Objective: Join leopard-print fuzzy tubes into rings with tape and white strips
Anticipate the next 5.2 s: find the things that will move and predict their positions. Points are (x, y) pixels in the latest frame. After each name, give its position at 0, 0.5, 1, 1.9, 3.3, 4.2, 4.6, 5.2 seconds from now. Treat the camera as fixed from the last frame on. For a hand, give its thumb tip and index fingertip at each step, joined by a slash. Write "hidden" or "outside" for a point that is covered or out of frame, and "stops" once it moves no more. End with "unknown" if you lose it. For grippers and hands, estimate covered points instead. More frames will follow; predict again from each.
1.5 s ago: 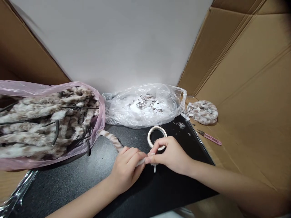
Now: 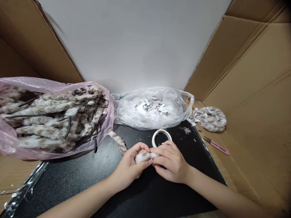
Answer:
leopard-print fuzzy tube: (136, 156) (137, 155) (133, 154) (144, 170) (153, 170) (153, 171) (153, 171) (148, 174)
left hand: (154, 159)/(148, 155) (152, 157)/(151, 153) (151, 162)/(150, 163) (113, 145)/(111, 165) (150, 147)/(152, 152) (156, 157)/(157, 153) (157, 159)/(156, 150) (152, 154)/(150, 147)
right hand: (156, 163)/(153, 163) (156, 155)/(154, 156) (150, 163)/(154, 163) (178, 125)/(178, 130) (157, 153)/(166, 163) (154, 154)/(155, 168) (155, 152)/(153, 164) (158, 155)/(152, 156)

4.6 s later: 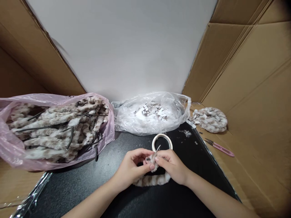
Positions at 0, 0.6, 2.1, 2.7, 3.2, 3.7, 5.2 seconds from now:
leopard-print fuzzy tube: (152, 177) (148, 181) (150, 181) (150, 183) (146, 181) (147, 180) (145, 178)
left hand: (156, 165)/(155, 155) (152, 159)/(149, 152) (153, 160)/(152, 156) (151, 160)/(155, 157) (147, 156)/(148, 158) (150, 156)/(148, 158) (150, 151)/(152, 159)
right hand: (154, 157)/(153, 170) (157, 160)/(151, 162) (154, 160)/(158, 157) (154, 159)/(160, 155) (154, 160)/(153, 152) (154, 157)/(152, 160) (151, 160)/(145, 157)

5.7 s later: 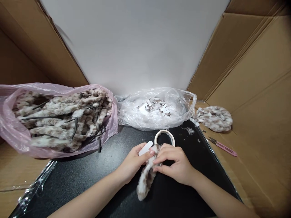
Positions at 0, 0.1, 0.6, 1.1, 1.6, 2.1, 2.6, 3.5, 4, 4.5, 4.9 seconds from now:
leopard-print fuzzy tube: (147, 174) (147, 175) (149, 175) (149, 178) (150, 180) (151, 185) (150, 188) (151, 187) (151, 187) (151, 190) (149, 192)
left hand: (155, 150)/(153, 154) (155, 150)/(151, 155) (156, 151)/(152, 154) (158, 156)/(154, 160) (155, 157)/(148, 161) (156, 161)/(148, 158) (157, 164)/(152, 166) (158, 173)/(152, 166) (157, 171)/(154, 164) (156, 168)/(150, 169) (153, 174)/(148, 165)
right hand: (153, 170)/(152, 165) (155, 167)/(155, 162) (156, 148)/(156, 151) (155, 158)/(159, 154) (155, 161)/(156, 154) (153, 162)/(151, 158) (156, 159)/(157, 162) (158, 155)/(158, 158) (156, 158)/(157, 160) (155, 164)/(154, 165) (153, 166)/(150, 166)

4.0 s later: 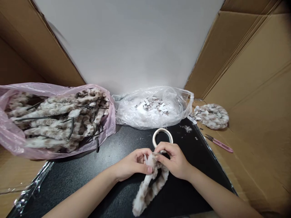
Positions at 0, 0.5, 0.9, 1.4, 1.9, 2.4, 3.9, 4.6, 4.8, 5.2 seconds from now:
leopard-print fuzzy tube: (149, 185) (149, 188) (147, 189) (145, 188) (130, 153) (145, 144) (141, 145) (141, 146) (142, 146) (144, 151)
roll of white tape: (163, 140) (163, 140) (163, 140) (162, 140) (161, 135) (155, 151) (151, 143) (152, 144) (152, 145) (152, 149)
left hand: (154, 168)/(152, 162) (153, 166)/(148, 167) (151, 172)/(146, 164) (146, 167)/(153, 176) (137, 140)/(139, 141) (150, 156)/(149, 160) (146, 158)/(149, 153) (145, 158)/(148, 154) (146, 159)/(149, 156) (149, 163)/(150, 160)
right hand: (154, 156)/(155, 158) (153, 162)/(152, 163) (151, 165)/(148, 165) (156, 156)/(155, 151) (165, 140)/(166, 145) (166, 141)/(161, 145) (160, 156)/(169, 142) (164, 154)/(170, 143) (167, 151)/(171, 140) (165, 146)/(170, 142)

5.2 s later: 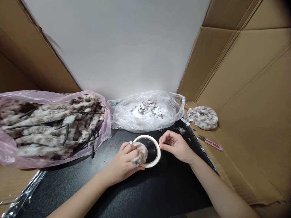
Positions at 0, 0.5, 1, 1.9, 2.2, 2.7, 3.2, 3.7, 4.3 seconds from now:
leopard-print fuzzy tube: (140, 154) (133, 144) (139, 152) (133, 144) (131, 148) (131, 154) (145, 154) (133, 142) (144, 139)
roll of white tape: (147, 151) (139, 144) (146, 153) (137, 146) (140, 150) (150, 159) (147, 157) (145, 146) (142, 148)
strip of white tape: hidden hidden hidden (161, 150) (168, 164) (160, 185) (156, 180) (169, 188) (158, 166)
left hand: (144, 165)/(145, 162) (137, 156)/(136, 156) (142, 169)/(143, 164) (139, 151)/(127, 160) (145, 158)/(133, 166) (154, 170)/(143, 175) (152, 162)/(137, 169) (150, 154)/(140, 160) (141, 140)/(141, 144)
right hand: (159, 147)/(164, 143) (160, 143)/(166, 139) (157, 150)/(163, 141) (176, 150)/(183, 150) (189, 167)/(192, 168) (174, 169)/(178, 163) (159, 168)/(157, 170) (170, 172)/(171, 174) (156, 157)/(152, 130)

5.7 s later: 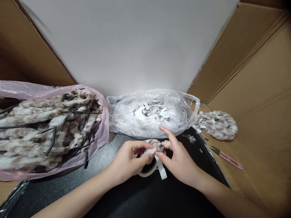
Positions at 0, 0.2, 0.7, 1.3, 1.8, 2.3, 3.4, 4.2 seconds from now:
leopard-print fuzzy tube: (150, 148) (148, 150) (149, 148) (151, 154) (167, 178) (165, 173) (165, 170) (153, 167)
strip of white tape: (161, 167) (160, 167) (160, 169) (158, 168) (156, 161) (154, 153) (160, 150) (159, 151)
left hand: (156, 155)/(156, 154) (156, 153)/(155, 153) (156, 158)/(160, 156) (157, 162)/(158, 163) (158, 183)/(168, 186) (158, 190)/(167, 186) (156, 172)/(162, 176) (158, 167)/(151, 167)
right hand: (158, 153)/(157, 127) (159, 155)/(158, 127) (156, 154)/(157, 129) (153, 164)/(152, 137) (155, 165)/(165, 179) (155, 166)/(158, 165) (154, 162)/(160, 161) (154, 160)/(158, 163)

